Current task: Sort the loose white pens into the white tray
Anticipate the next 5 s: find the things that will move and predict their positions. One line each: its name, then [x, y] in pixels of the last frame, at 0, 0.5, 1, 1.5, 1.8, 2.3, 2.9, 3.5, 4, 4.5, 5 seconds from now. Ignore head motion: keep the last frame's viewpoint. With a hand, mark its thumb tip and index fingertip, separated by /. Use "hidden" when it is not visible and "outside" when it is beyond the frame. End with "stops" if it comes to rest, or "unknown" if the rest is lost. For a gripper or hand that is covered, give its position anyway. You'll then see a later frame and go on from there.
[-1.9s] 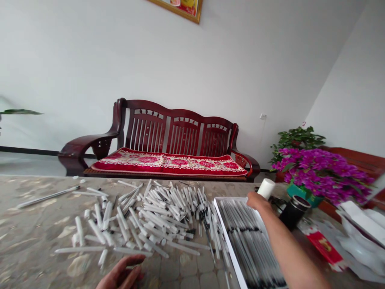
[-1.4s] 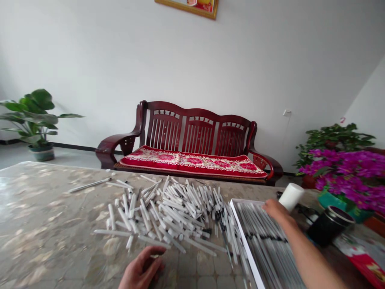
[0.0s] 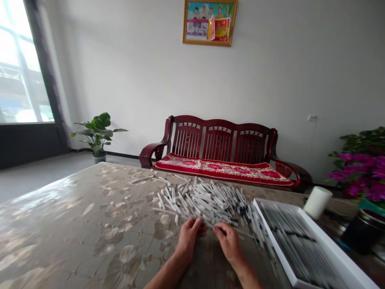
white pen: [206, 224] [207, 221] [209, 220] [208, 220] [207, 219] [206, 218] [193, 213] [200, 223] [202, 215] [198, 214] [198, 216]
left hand: [203, 217]/[202, 224] [204, 214]/[202, 220] [205, 215]/[203, 220] [204, 215]/[203, 220] [202, 213]/[201, 218] [201, 213]/[199, 217] [194, 209]/[194, 208] [205, 225]/[206, 211] [203, 223]/[203, 207] [203, 215]/[198, 216] [201, 211]/[202, 215]
right hand: [212, 226]/[213, 231] [216, 221]/[214, 223] [218, 220]/[216, 228] [215, 223]/[214, 227] [217, 223]/[217, 221] [218, 223]/[216, 223] [236, 223]/[233, 225] [227, 226]/[228, 229] [251, 226]/[248, 222] [256, 230]/[250, 227] [228, 208]/[228, 211]

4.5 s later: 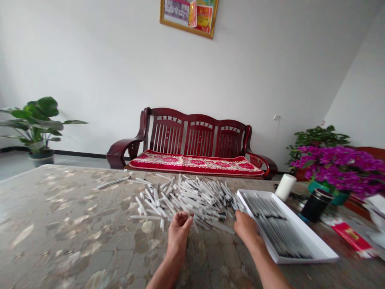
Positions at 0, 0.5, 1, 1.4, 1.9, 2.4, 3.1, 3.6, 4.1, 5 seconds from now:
white pen: [188, 215] [189, 217] [196, 218] [197, 219] [197, 223] [200, 220] [203, 223] [204, 223] [205, 224] [206, 225]
left hand: [194, 215]/[188, 216] [192, 211]/[192, 215] [196, 222]/[201, 220] [195, 222]/[198, 218] [198, 228]/[203, 224] [197, 223]/[200, 219] [199, 227]/[202, 224] stops
right hand: [243, 220]/[236, 218] [219, 204]/[219, 207] [223, 202]/[219, 200] [225, 214]/[219, 214] [224, 219]/[220, 225] [236, 214]/[231, 214] [224, 214]/[221, 213] [214, 217]/[214, 217] [213, 219]/[213, 219] [213, 221]/[213, 233]

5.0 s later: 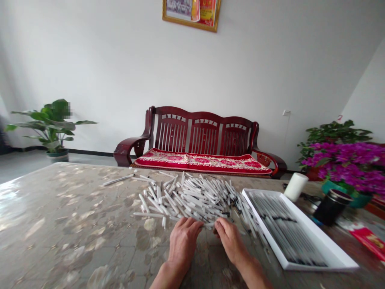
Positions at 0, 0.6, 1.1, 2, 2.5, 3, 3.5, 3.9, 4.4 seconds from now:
white pen: [208, 225] [204, 218] [205, 219] [204, 217] [202, 220] [202, 220] [203, 222] [194, 215] [179, 216]
left hand: [201, 226]/[205, 227] [195, 211]/[197, 215] [196, 213]/[196, 218] [196, 213]/[195, 217] [197, 213]/[195, 219] [197, 213]/[195, 220] [202, 215]/[208, 229] [189, 208]/[190, 211] [180, 206]/[177, 213]
right hand: [215, 221]/[215, 233] [215, 223]/[211, 222] [218, 218]/[213, 229] [213, 218]/[213, 227] [213, 217]/[210, 228] [212, 218]/[213, 227] [220, 212]/[218, 223] [207, 222]/[201, 217] [203, 229]/[194, 226]

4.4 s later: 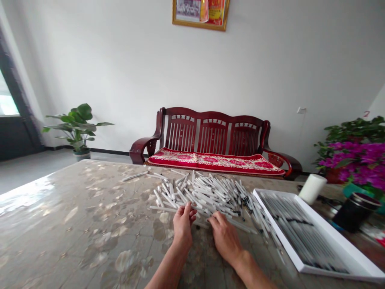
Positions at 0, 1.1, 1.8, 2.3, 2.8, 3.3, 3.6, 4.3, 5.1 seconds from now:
white pen: [191, 211] [210, 212] [210, 213] [210, 211] [243, 205] [298, 225] hidden hidden hidden
white pen: hidden hidden hidden hidden hidden hidden hidden [220, 226] [208, 214]
left hand: [192, 202]/[190, 208] [206, 207]/[202, 210] [209, 212]/[205, 212] [210, 213]/[206, 210] [218, 222]/[214, 223] [213, 231]/[215, 236] [216, 231]/[217, 237] [218, 226]/[222, 227] [203, 221]/[207, 215]
right hand: [214, 225]/[205, 222] [222, 213]/[222, 212] [221, 215]/[221, 215] [226, 214]/[223, 210] [261, 193]/[257, 194] [295, 221]/[303, 228] [269, 215]/[266, 216] [232, 226]/[230, 224] [234, 223]/[231, 222]

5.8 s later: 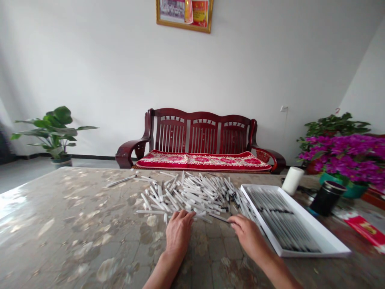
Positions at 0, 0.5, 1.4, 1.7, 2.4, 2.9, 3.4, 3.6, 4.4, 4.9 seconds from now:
white pen: [197, 214] [211, 226] [202, 217] [202, 217] [204, 216] [205, 218] [207, 219] [206, 220] [207, 212] [204, 215]
thin dark pen refill: [220, 218] [221, 226] hidden hidden hidden hidden hidden hidden hidden hidden
left hand: [192, 220]/[196, 215] [204, 229]/[209, 223] [197, 223]/[201, 218] [198, 221]/[200, 219] [198, 221]/[201, 218] [198, 223]/[202, 220] [200, 223]/[203, 221] [200, 224]/[204, 222] [199, 214]/[201, 213] [198, 209]/[199, 215]
right hand: [233, 224]/[225, 224] [224, 225]/[222, 223] [229, 209]/[226, 208] [229, 208]/[227, 207] [214, 216]/[213, 215] [212, 217]/[212, 214] [216, 214]/[215, 224] [214, 215]/[215, 224] [220, 213]/[217, 216] [214, 216]/[213, 224]

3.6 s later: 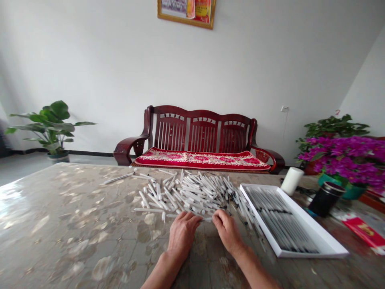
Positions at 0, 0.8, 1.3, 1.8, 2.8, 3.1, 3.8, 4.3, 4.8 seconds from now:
white pen: [205, 219] [206, 211] [203, 214] [203, 215] [203, 227] [173, 208] [164, 208] [164, 207] [172, 206]
left hand: [199, 223]/[203, 221] [197, 213]/[199, 212] [197, 208]/[198, 214] [197, 209]/[197, 216] [203, 215]/[202, 224] [177, 200]/[174, 205] [164, 199]/[164, 205] [167, 200]/[167, 205] [175, 200]/[175, 205]
right hand: [213, 214]/[213, 223] [219, 212]/[216, 216] [213, 215]/[212, 223] [212, 216]/[212, 225] [214, 215]/[212, 223] [213, 221]/[206, 210] [207, 216]/[198, 213] [200, 209]/[193, 207] [203, 206]/[197, 202]

